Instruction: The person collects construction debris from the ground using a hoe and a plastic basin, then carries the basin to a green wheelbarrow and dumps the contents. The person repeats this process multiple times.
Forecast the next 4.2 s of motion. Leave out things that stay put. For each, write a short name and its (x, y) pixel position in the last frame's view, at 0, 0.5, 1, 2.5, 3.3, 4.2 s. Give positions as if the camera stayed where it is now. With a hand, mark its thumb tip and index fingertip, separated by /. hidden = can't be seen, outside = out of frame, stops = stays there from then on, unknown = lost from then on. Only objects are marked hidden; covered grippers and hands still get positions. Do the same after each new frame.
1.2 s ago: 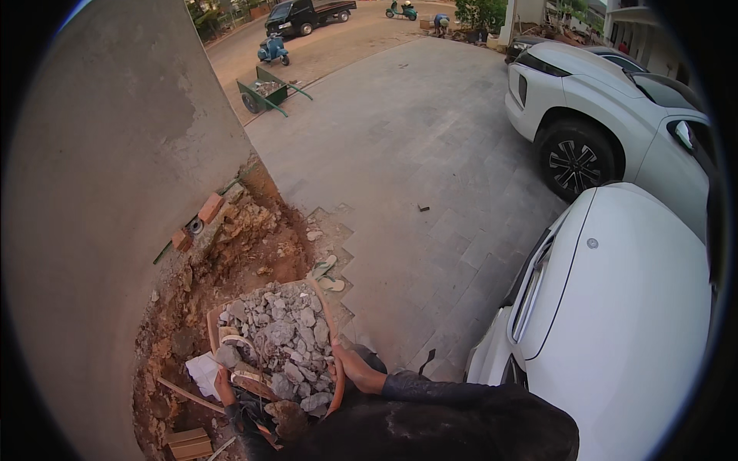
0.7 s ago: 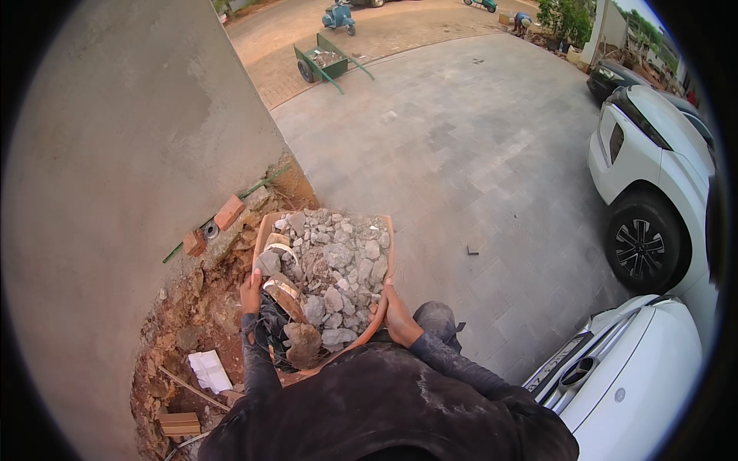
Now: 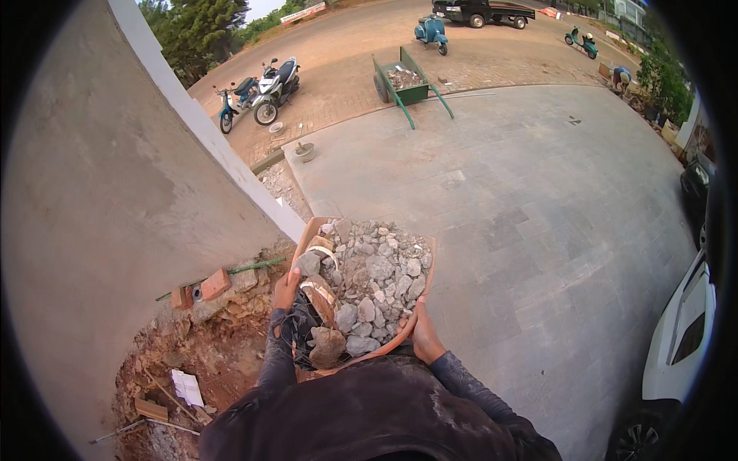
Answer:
orange plastic basin: (360, 295) (405, 170) (416, 117) (414, 62) (410, 63) (413, 78)
load of concrete rubble and debris: (361, 287) (401, 183) (409, 132) (412, 72) (409, 71) (405, 75)
left hand: (296, 270)/(299, 279) (357, 157)/(355, 169) (378, 115)/(378, 125) (395, 62)/(394, 66) (392, 65)/(393, 71) (396, 82)/(399, 84)
right hand: (421, 299)/(407, 314) (448, 164)/(439, 177) (446, 105)/(443, 116) (429, 58)/(427, 61) (420, 55)/(420, 57) (424, 70)/(425, 70)

